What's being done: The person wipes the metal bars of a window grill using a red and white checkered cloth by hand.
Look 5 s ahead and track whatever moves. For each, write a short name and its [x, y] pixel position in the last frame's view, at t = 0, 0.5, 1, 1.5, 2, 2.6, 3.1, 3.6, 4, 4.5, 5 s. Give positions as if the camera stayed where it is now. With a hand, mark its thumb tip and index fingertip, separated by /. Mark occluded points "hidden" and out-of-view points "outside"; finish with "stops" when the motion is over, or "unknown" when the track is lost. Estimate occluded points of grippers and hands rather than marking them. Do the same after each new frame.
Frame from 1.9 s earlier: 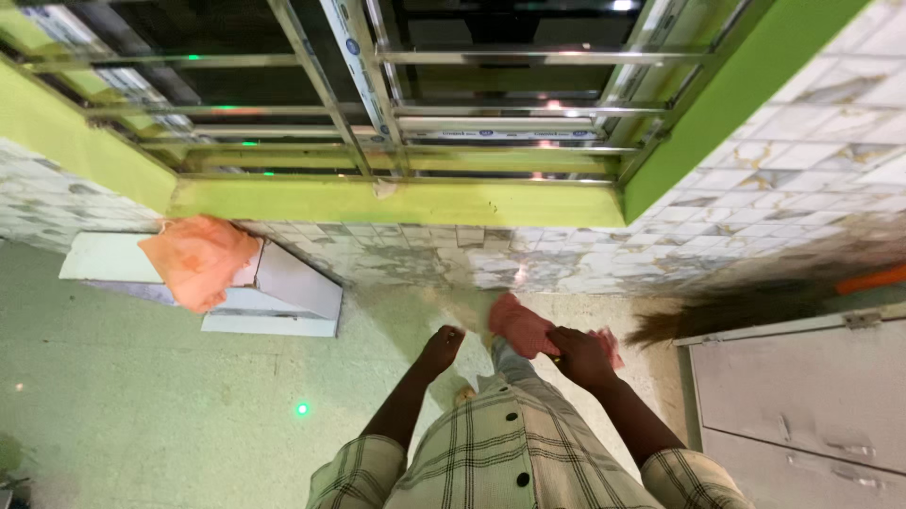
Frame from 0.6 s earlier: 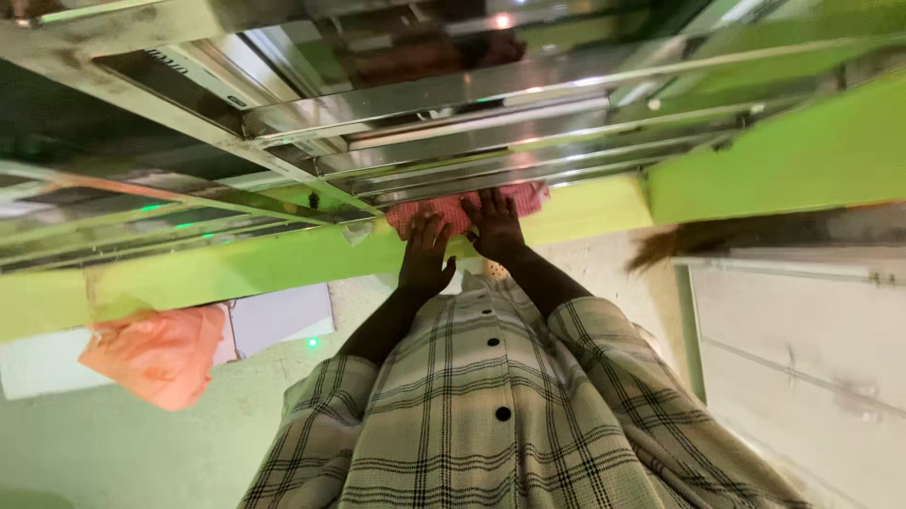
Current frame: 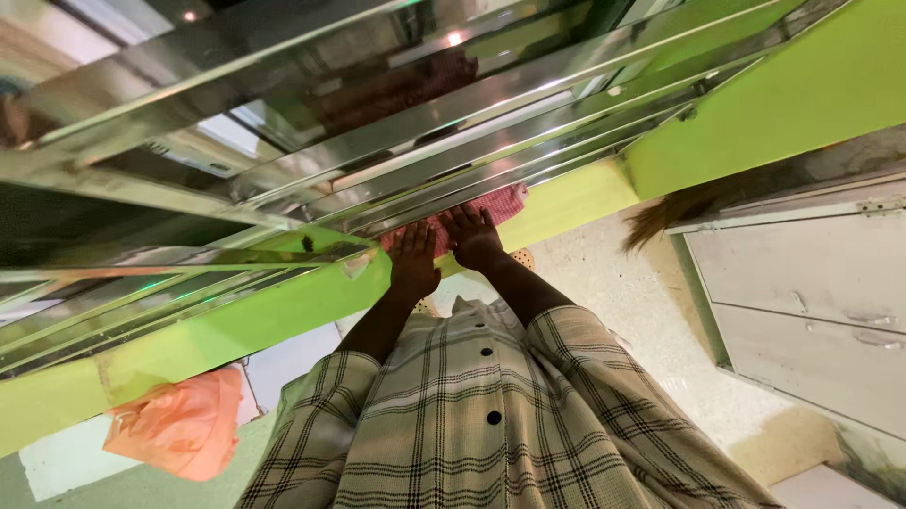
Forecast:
red and white checkered cloth: [444, 226] [448, 230] [470, 233] [456, 243] [426, 250] [430, 241] [456, 231] [462, 231] [426, 243] [404, 257] [402, 247]
left hand: [439, 269]/[432, 225] [438, 272]/[436, 224] [453, 265]/[456, 228] [440, 280]/[444, 238] [413, 266]/[413, 232] [420, 276]/[409, 226] [452, 265]/[437, 213] [451, 265]/[453, 218] [414, 281]/[414, 235] [392, 275]/[392, 238] [392, 278]/[388, 232]
right hand: [450, 243]/[440, 211] [462, 236]/[447, 209] [484, 239]/[487, 220] [476, 260]/[468, 214] [440, 255]/[446, 212] [456, 255]/[443, 217] [483, 237]/[468, 203] [472, 231]/[475, 199] [440, 247]/[438, 213] [420, 261]/[414, 231] [420, 253]/[410, 226]

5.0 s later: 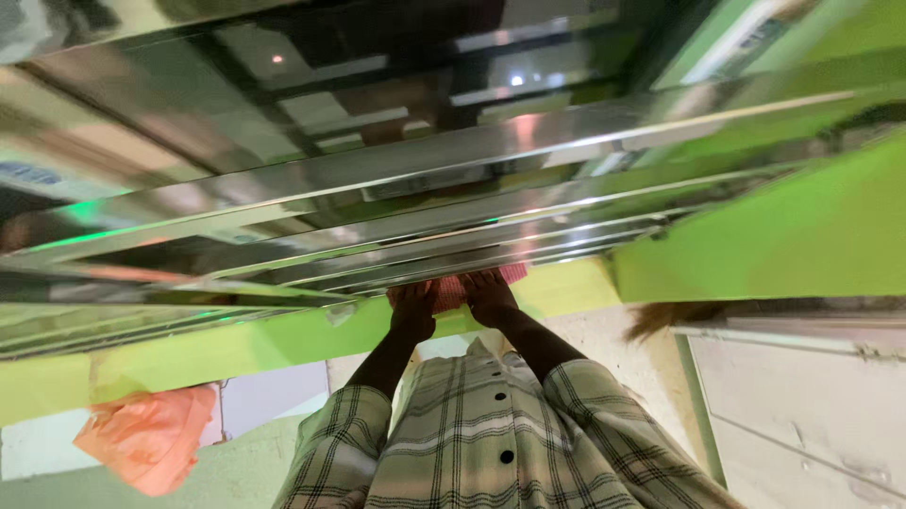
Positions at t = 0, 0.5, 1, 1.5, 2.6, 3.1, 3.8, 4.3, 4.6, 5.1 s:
red and white checkered cloth: [449, 290] [496, 286] [493, 289] [547, 300] [521, 275] [513, 280] [479, 288] [458, 291] [453, 291] [477, 289]
left hand: [434, 318]/[439, 274] [478, 304]/[486, 266] [473, 300]/[481, 274] [493, 340]/[516, 323] [500, 297]/[515, 268] [499, 300]/[509, 266] [471, 295]/[463, 276] [450, 291]/[444, 276] [445, 287]/[440, 272] [469, 284]/[463, 262]
right hand: [465, 298]/[459, 271] [510, 292]/[505, 265] [515, 280]/[512, 254] [571, 310]/[563, 290] [529, 275]/[531, 249] [527, 274]/[530, 248] [489, 283]/[497, 259] [469, 285]/[476, 259] [455, 289]/[459, 265] [482, 290]/[482, 268]

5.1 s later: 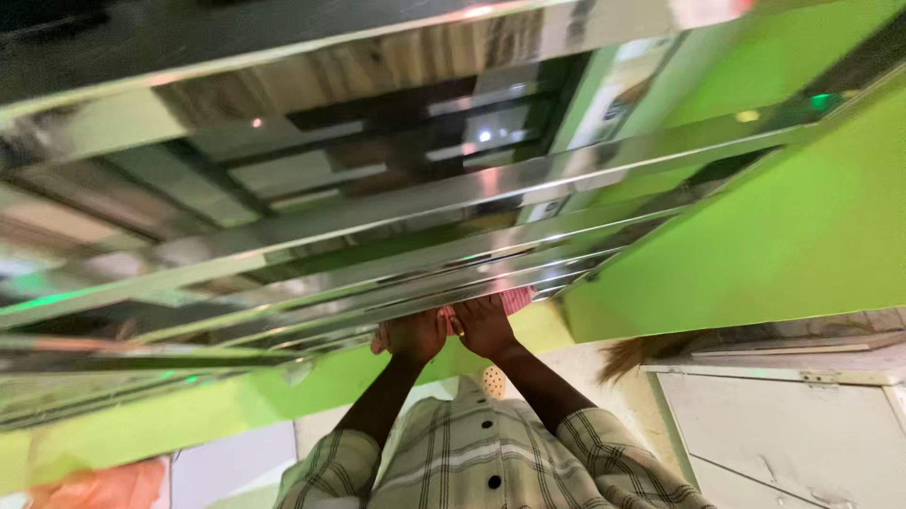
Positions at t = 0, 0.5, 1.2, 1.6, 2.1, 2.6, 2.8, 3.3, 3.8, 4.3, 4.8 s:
red and white checkered cloth: [450, 320] [485, 314] [465, 321] [420, 331] [423, 327] [465, 326] [471, 321] [468, 314] [463, 328] [417, 346] [447, 325]
left hand: [442, 315]/[436, 294] [479, 308]/[472, 290] [466, 325]/[451, 295] [410, 327]/[408, 306] [414, 319]/[407, 310] [459, 315]/[452, 297] [465, 313]/[461, 299] [463, 314]/[450, 287] [457, 317]/[444, 296] [406, 327]/[388, 313] [426, 339]/[433, 311]
right hand: [455, 320]/[454, 299] [492, 313]/[490, 288] [478, 310]/[481, 293] [429, 318]/[430, 304] [427, 323]/[428, 300] [472, 325]/[472, 301] [477, 320]/[480, 299] [477, 310]/[481, 287] [470, 313]/[475, 288] [426, 319]/[433, 308] [458, 309]/[458, 297]

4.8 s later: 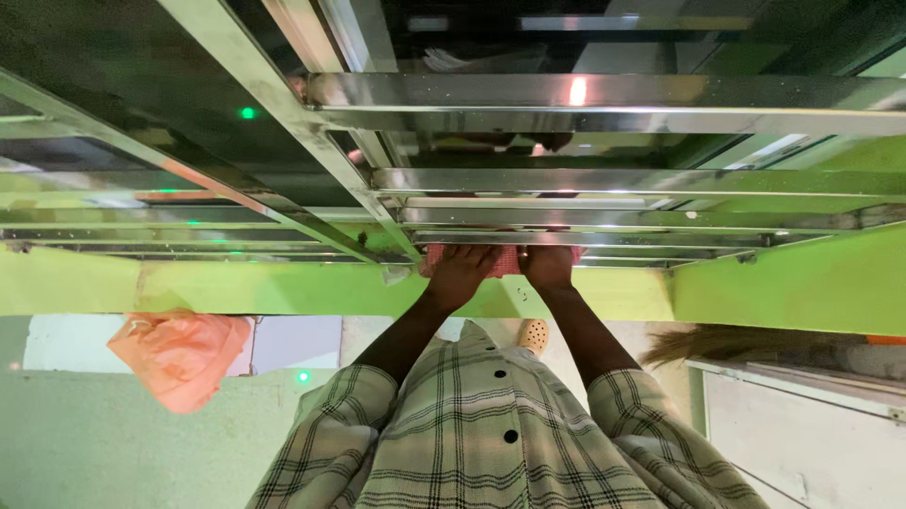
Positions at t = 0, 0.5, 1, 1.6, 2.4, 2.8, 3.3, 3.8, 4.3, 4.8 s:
red and white checkered cloth: [505, 260] [471, 257] [465, 256] [535, 252] [560, 255] [579, 264] [568, 248] [557, 233] [545, 243] [541, 291]
left hand: [482, 267]/[497, 242] [455, 273]/[460, 243] [457, 246]/[447, 235] [529, 240]/[525, 224] [549, 253]/[547, 242] [566, 260]/[563, 242] unknown
right hand: [520, 248]/[523, 236] [484, 265]/[485, 242] [466, 254]/[470, 229] [542, 242]/[550, 219] [567, 252]/[577, 246] [591, 254]/[602, 247] unknown

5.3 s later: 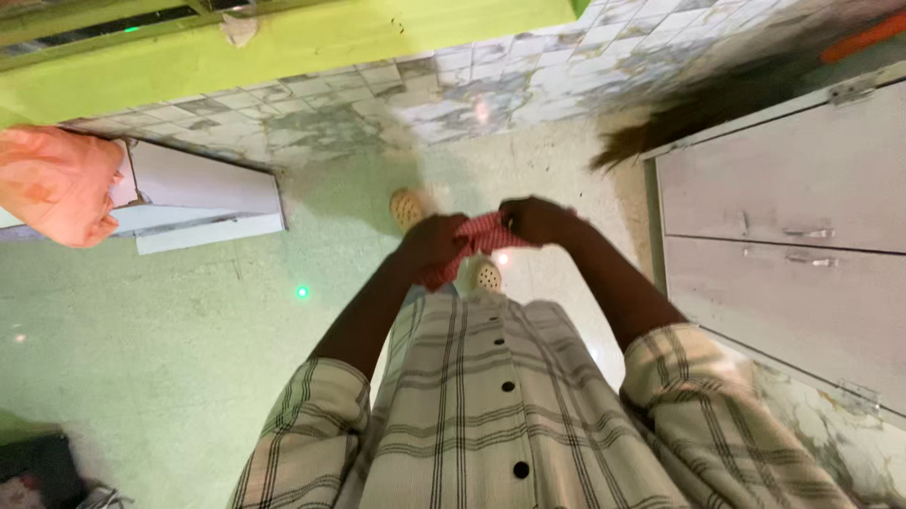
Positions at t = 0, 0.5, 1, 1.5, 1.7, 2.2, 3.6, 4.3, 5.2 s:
red and white checkered cloth: [483, 233] [485, 238] [468, 211] [504, 187] [519, 153] [501, 137] [385, 159] [490, 148] [384, 154]
left hand: [466, 235]/[467, 219] [464, 246]/[467, 228] [445, 222]/[446, 202] [460, 215]/[469, 178] [469, 202]/[467, 151] [485, 178]/[453, 110] [342, 161]/[335, 127] [459, 136]/[449, 106] [343, 151]/[333, 127]
right hand: [509, 219]/[506, 216] [508, 230]/[507, 227] [497, 210]/[496, 202] [541, 202]/[533, 177] [571, 167]/[570, 129] [503, 148]/[546, 80] [410, 145]/[427, 121] [529, 121]/[545, 105] [417, 116]/[428, 92]

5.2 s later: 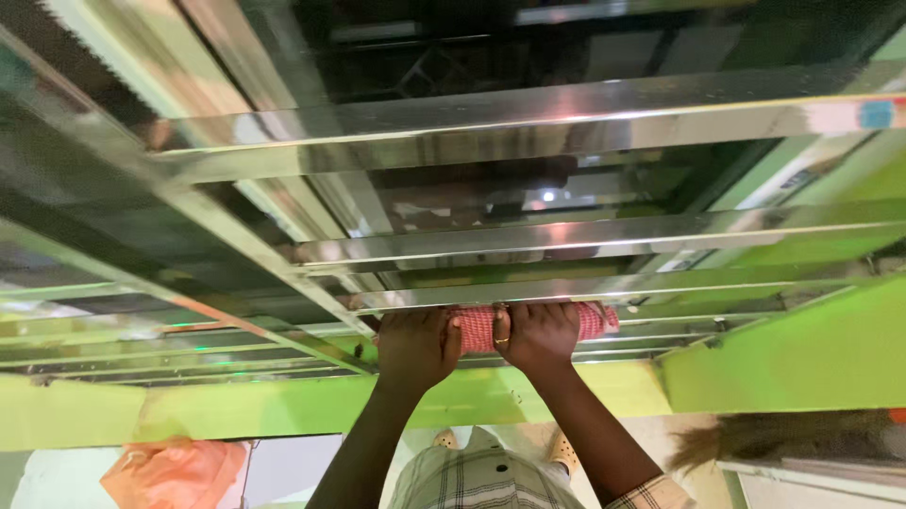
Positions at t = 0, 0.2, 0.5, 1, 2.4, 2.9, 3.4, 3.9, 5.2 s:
red and white checkered cloth: [481, 327] [464, 330] [455, 334] [522, 334] [468, 340] [480, 348] [561, 306] [601, 306] [455, 307]
left hand: [459, 322]/[453, 310] [439, 325]/[433, 315] [436, 320]/[429, 317] [510, 320]/[500, 310] [454, 340]/[438, 334] [457, 364]/[447, 354] [554, 311]/[529, 278] [594, 309]/[567, 285] [428, 304]/[417, 294]
right hand: [504, 306]/[510, 295] [477, 314]/[490, 301] [453, 327]/[465, 316] [526, 329]/[541, 317] [475, 330]/[491, 312] [513, 360]/[503, 340] [599, 316]/[608, 276] [626, 305]/[638, 277] [469, 297]/[491, 290]

